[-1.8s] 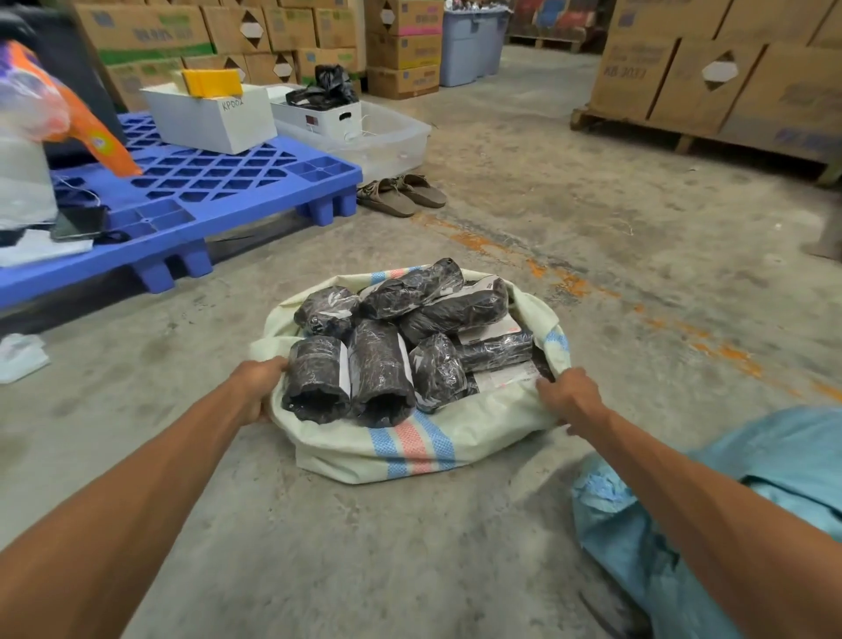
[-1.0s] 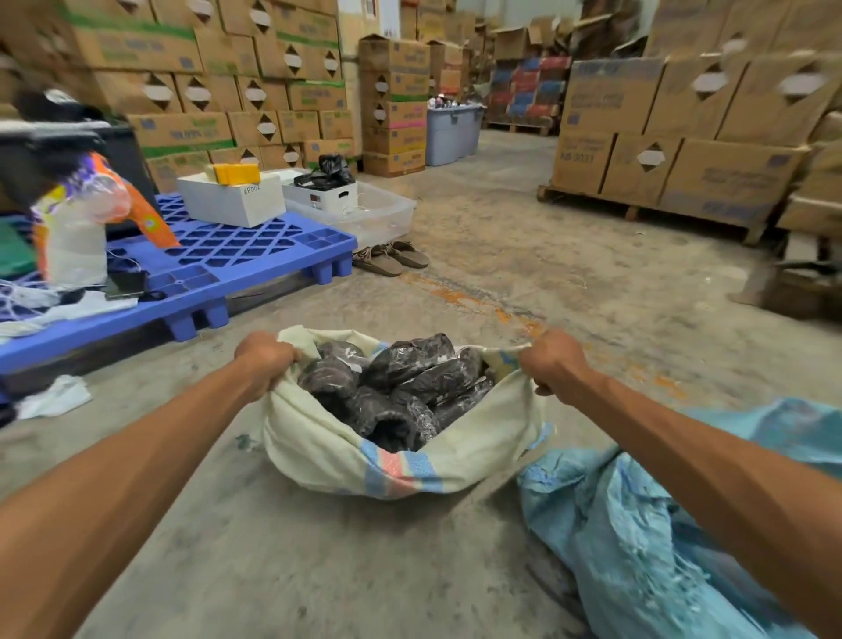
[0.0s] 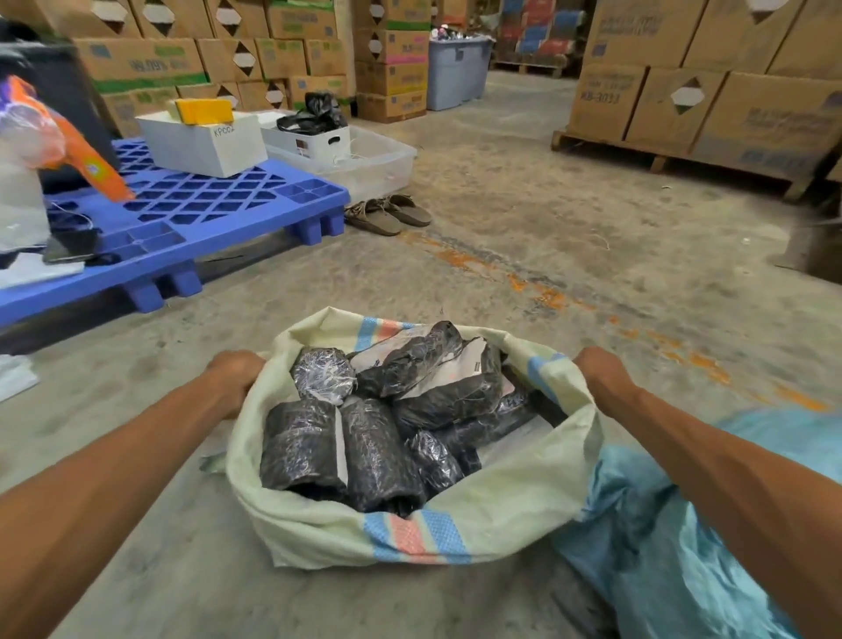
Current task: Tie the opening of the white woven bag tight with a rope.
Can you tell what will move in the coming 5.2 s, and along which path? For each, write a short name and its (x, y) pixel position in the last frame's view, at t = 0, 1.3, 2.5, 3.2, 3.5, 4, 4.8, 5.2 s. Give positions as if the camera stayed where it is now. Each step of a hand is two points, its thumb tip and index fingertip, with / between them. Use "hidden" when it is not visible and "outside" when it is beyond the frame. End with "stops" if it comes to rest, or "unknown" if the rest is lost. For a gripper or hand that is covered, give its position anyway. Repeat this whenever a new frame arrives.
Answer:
white woven bag with stripes: (410, 455) (406, 464) (448, 409) (454, 244) (419, 30) outside hidden hidden
left hand: (269, 375)/(269, 378) (247, 324)/(292, 355) (306, 159)/(268, 150) outside unknown
right hand: (570, 368)/(578, 386) (509, 287)/(497, 334) (645, 111)/(654, 131) outside outside unknown

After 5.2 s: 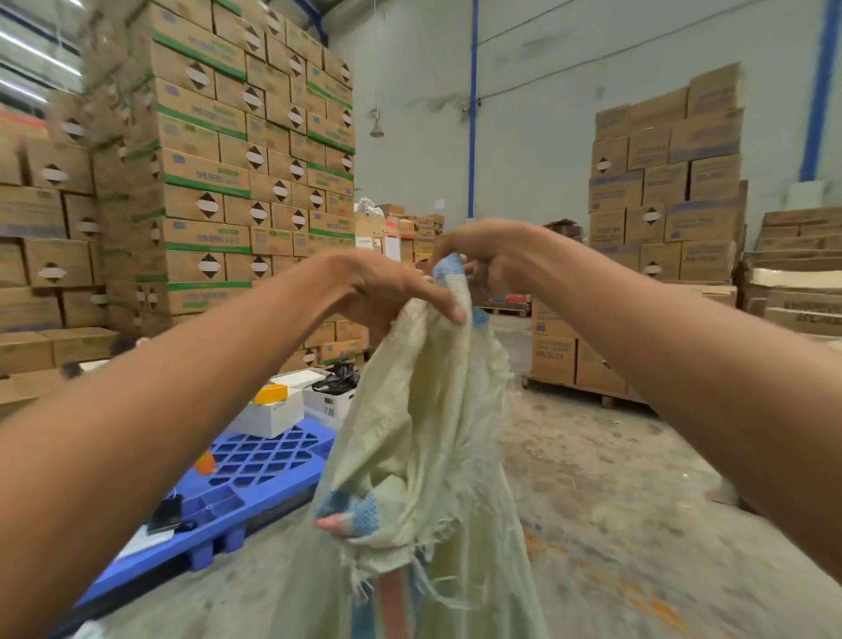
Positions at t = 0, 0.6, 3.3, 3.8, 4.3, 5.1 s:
white woven bag with stripes: (414, 481) (415, 498) (462, 506) (439, 569) (419, 627) (423, 603)
left hand: (464, 330)/(463, 332) (437, 312)/(441, 314) (467, 337)/(463, 321) unknown
right hand: (433, 271)/(433, 277) (436, 422)/(445, 418) unknown

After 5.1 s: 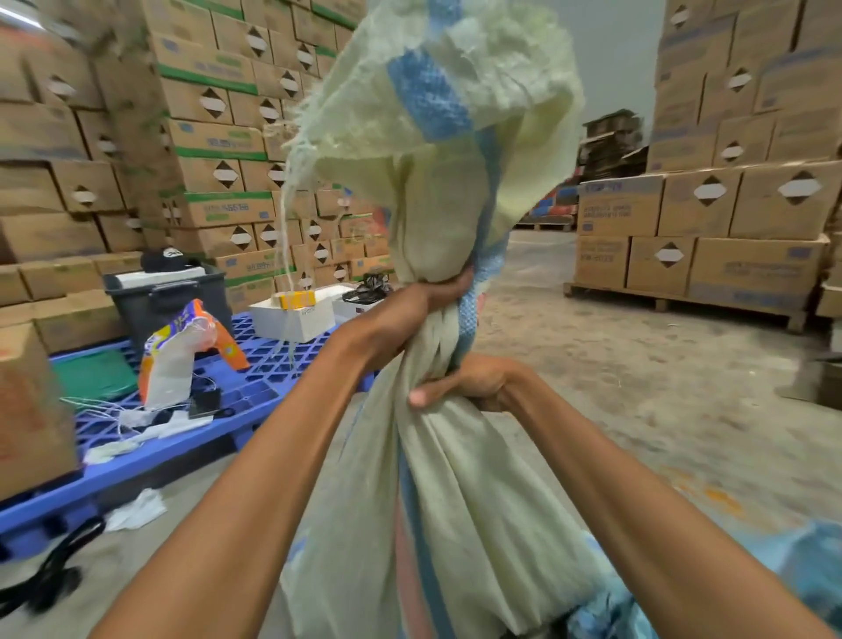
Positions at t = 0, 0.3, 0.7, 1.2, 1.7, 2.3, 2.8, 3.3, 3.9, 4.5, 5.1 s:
white woven bag with stripes: (434, 448) (444, 469) (453, 491) (455, 438) (457, 401) (468, 470) (524, 478) (530, 569) (586, 626) (565, 607) (505, 516)
dark strap rope: hidden hidden hidden hidden hidden hidden hidden hidden hidden outside (649, 496)

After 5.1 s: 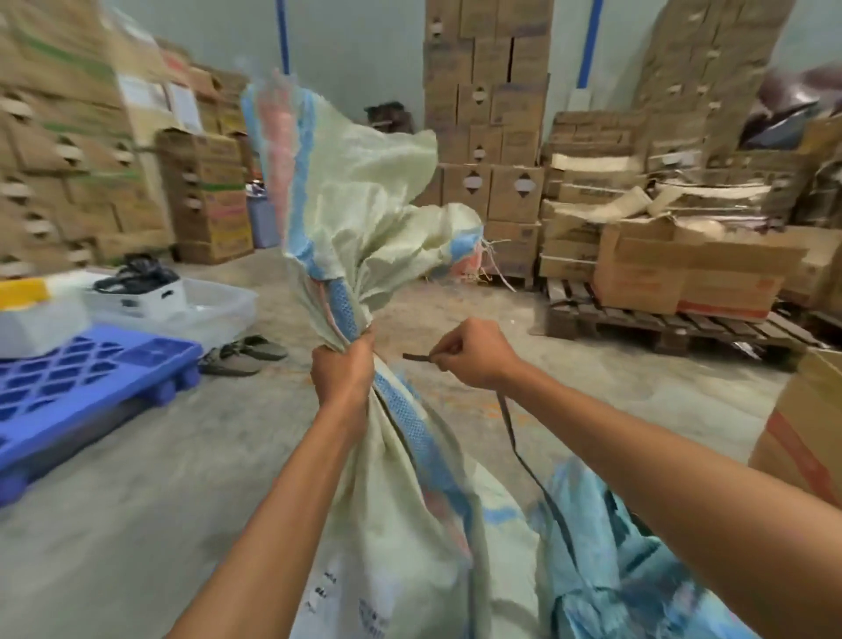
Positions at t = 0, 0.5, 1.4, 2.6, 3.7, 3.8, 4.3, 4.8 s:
white woven bag with stripes: (401, 474) (344, 454) (362, 444) (322, 483) (260, 551) (258, 536) (360, 491) (371, 490)
dark strap rope: (508, 415) (407, 384) (377, 344) (306, 394) (256, 399) (281, 377) (386, 373) (409, 373)
left hand: (373, 326)/(351, 341) (335, 321)/(306, 322) (333, 307)/(292, 326) (304, 326)/(241, 370) (276, 357)/(249, 389) (275, 298)/(276, 339) (355, 364)/(348, 375) (367, 355)/(371, 365)
right hand: (441, 357)/(432, 356) (346, 342)/(339, 329) (377, 342)/(379, 351) (304, 383)/(295, 388) (244, 416)/(240, 447) (261, 393)/(260, 420) (358, 348)/(360, 363) (379, 354)/(385, 362)

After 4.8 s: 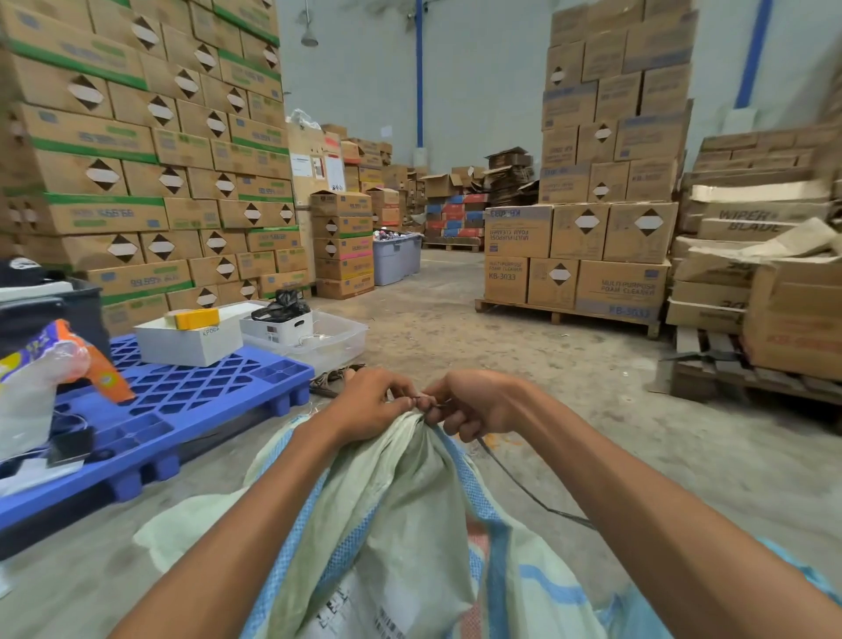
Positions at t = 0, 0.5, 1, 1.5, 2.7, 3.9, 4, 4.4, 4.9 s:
white woven bag with stripes: (401, 534) (404, 531) (404, 522) (390, 515) (360, 517) (388, 517) stops
dark strap rope: (454, 422) (422, 396) (448, 418) (454, 419) (371, 389) (433, 397) (417, 396) (400, 404) (394, 409)
left hand: (417, 399)/(417, 409) (412, 389)/(409, 404) (392, 347)/(396, 398) (394, 367)/(388, 379) (363, 343)/(343, 366) (411, 402)/(408, 408) (406, 405)/(406, 410) (398, 392)/(395, 412) (402, 399)/(399, 409)
right hand: (428, 399)/(429, 408) (424, 397)/(425, 390) (427, 392)/(423, 400) (414, 398)/(427, 400) (381, 384)/(375, 375) (410, 388)/(435, 368) (414, 396)/(433, 369) (411, 392)/(406, 387) (398, 392)/(389, 388)

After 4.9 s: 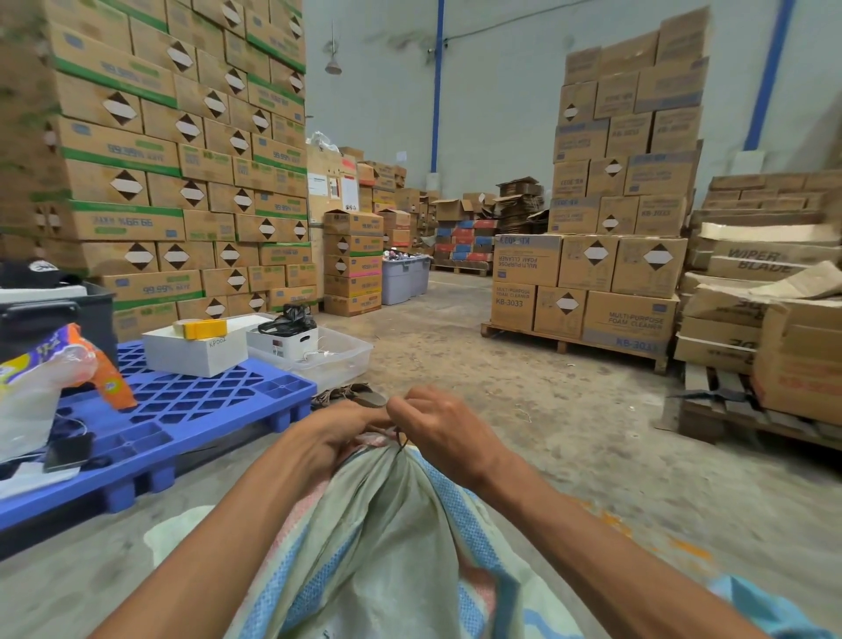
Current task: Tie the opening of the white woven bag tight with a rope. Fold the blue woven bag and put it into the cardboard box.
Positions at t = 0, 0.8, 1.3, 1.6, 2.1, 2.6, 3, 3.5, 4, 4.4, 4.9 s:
white woven bag with stripes: (388, 547) (388, 587) (392, 583) (405, 584) (415, 637) (459, 550) (488, 523) (484, 539) (468, 557) (469, 574) (483, 584)
dark strap rope: (400, 437) (390, 428) (503, 433) stops
left hand: (407, 425)/(404, 435) (385, 387)/(383, 397) (355, 503)/(332, 517) (380, 470)/(374, 459) (363, 502)/(354, 519) (375, 383)/(382, 389) (437, 400)/(433, 405) (447, 428)/(434, 410) (449, 503)/(449, 465) (461, 509)/(456, 479) (568, 477)/(549, 461)
right hand: (403, 419)/(395, 414) (407, 481)/(420, 427) (422, 456)/(425, 462) (428, 455)/(447, 470) (494, 497)/(499, 513) (563, 421)/(552, 421) (572, 446)/(563, 443) (539, 463)/(571, 439) (478, 545)/(517, 493) (483, 557)/(514, 510) (655, 496)/(660, 467)

